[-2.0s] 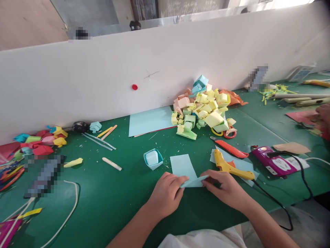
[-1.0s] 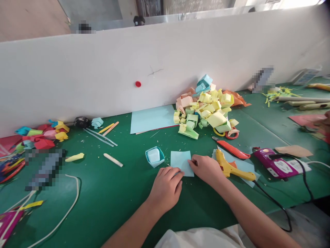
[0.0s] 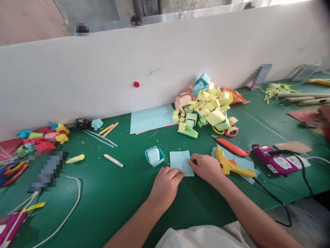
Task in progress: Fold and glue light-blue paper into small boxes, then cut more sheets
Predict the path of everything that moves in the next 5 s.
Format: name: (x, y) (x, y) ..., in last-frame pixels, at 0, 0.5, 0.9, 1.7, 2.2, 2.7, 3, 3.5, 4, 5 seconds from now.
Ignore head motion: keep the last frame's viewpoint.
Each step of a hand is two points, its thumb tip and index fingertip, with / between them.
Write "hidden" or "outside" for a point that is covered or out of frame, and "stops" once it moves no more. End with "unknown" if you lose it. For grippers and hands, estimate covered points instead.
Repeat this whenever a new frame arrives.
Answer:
light-blue paper piece: (181, 164) (181, 164) (181, 163) (181, 164) (179, 165) (182, 162) (185, 160) (184, 168) (185, 171) (178, 170)
left hand: (178, 177)/(186, 174) (177, 177)/(185, 174) (180, 187)/(186, 175) (179, 195)/(185, 177) (176, 181)/(183, 177) (173, 171)/(179, 162) (172, 165)/(178, 163) (177, 175)/(179, 174) (177, 182)/(180, 181) (171, 176)/(175, 172)
right hand: (190, 160)/(194, 165) (190, 160)/(194, 166) (189, 160)/(195, 166) (203, 178)/(195, 178) (195, 180)/(188, 173) (195, 166)/(191, 168) (199, 158)/(195, 158) (197, 173)/(190, 176) (201, 176)/(193, 178) (189, 172)/(186, 171)

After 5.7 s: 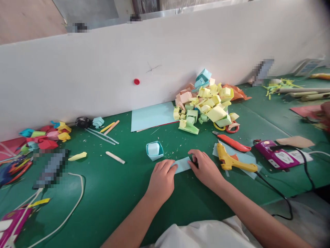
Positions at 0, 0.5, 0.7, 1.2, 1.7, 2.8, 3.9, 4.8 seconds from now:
left hand: (171, 170)/(179, 167) (176, 174)/(183, 167) (175, 173)/(181, 166) (179, 184)/(181, 167) (184, 190)/(183, 167) (182, 180)/(180, 167) (168, 162)/(174, 159) (181, 178)/(174, 161)
right hand: (190, 161)/(188, 156) (191, 159)/(189, 161) (191, 158)/(189, 160) (190, 158)/(189, 160) (200, 179)/(182, 167) (196, 172)/(185, 162) (184, 157)/(182, 159) (183, 156)/(180, 158)

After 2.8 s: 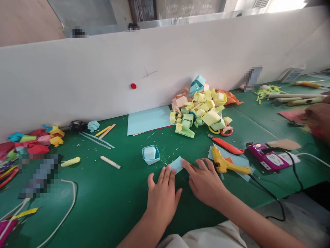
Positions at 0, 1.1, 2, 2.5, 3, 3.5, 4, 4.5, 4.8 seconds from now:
yellow hot glue gun: (223, 164) (223, 164) (223, 164) (223, 164) (223, 164) (223, 164) (223, 164) (223, 163) (223, 156)
small stack of light-blue paper slips: (233, 161) (233, 161) (233, 161) (233, 161) (233, 161) (233, 161) (233, 161) (233, 161) (216, 155)
left hand: (179, 185)/(177, 171) (165, 166)/(171, 163) (178, 183)/(171, 165) (174, 178)/(171, 162) (175, 178)/(173, 160) (170, 170)/(173, 161) (166, 170)/(170, 171) (167, 176)/(171, 176) (168, 178)/(173, 177)
right hand: (192, 176)/(182, 166) (180, 161)/(179, 163) (180, 160)/(177, 162) (180, 159)/(177, 160) (179, 162)/(175, 159) (178, 177)/(175, 161) (227, 169)/(224, 151) (236, 169)/(231, 165) (231, 167)/(233, 161)

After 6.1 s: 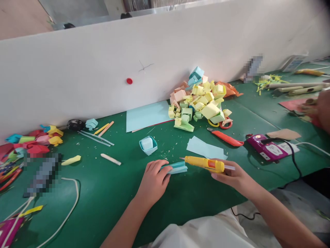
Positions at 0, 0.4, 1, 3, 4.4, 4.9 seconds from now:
yellow hot glue gun: (206, 164) (197, 164) (185, 160) (199, 153) (192, 158) (189, 164)
left hand: (167, 173)/(172, 170) (166, 174)/(168, 171) (164, 175)/(166, 169) (164, 168)/(166, 167) (169, 174)/(171, 170) (165, 172)/(168, 175)
right hand: (211, 172)/(205, 163) (199, 169)/(196, 165) (189, 165)/(190, 165) (198, 159)/(197, 161) (193, 164)/(193, 166) (191, 169)/(193, 171)

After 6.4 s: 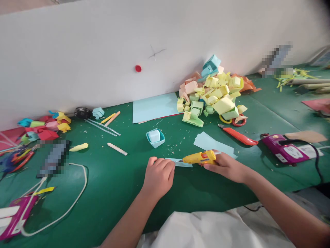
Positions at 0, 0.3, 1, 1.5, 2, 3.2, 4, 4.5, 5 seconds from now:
yellow hot glue gun: (201, 158) (207, 151) (209, 148) (210, 148) (209, 148) (197, 157) (198, 157) (200, 157) (211, 156)
left hand: (172, 165)/(176, 167) (173, 161)/(176, 163) (172, 169)/(180, 161) (173, 174)/(180, 160) (172, 175)/(180, 162) (176, 180)/(181, 164) stops
right hand: (203, 164)/(206, 168) (208, 157)/(202, 160) (209, 155)/(201, 157) (209, 155)/(202, 156) (209, 155)/(201, 157) (198, 165)/(218, 166) (198, 164)/(218, 167) (200, 164)/(219, 170) unknown

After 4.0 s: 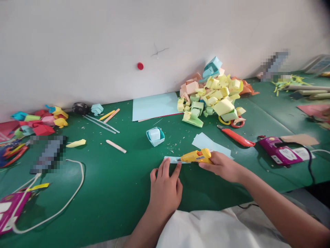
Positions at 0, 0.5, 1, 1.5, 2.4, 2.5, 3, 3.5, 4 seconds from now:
yellow hot glue gun: (197, 156) (199, 156) (210, 156) (220, 156) stops
small stack of light-blue paper slips: (211, 145) (211, 145) (209, 145) (208, 145) (205, 140) stops
left hand: (176, 178)/(181, 163) (176, 178)/(181, 163) (174, 177)/(181, 164) (173, 176)/(181, 164) (170, 160)/(172, 155) (171, 161)/(173, 160) (173, 162)/(178, 155) (176, 165)/(180, 156) (173, 162)/(178, 156)

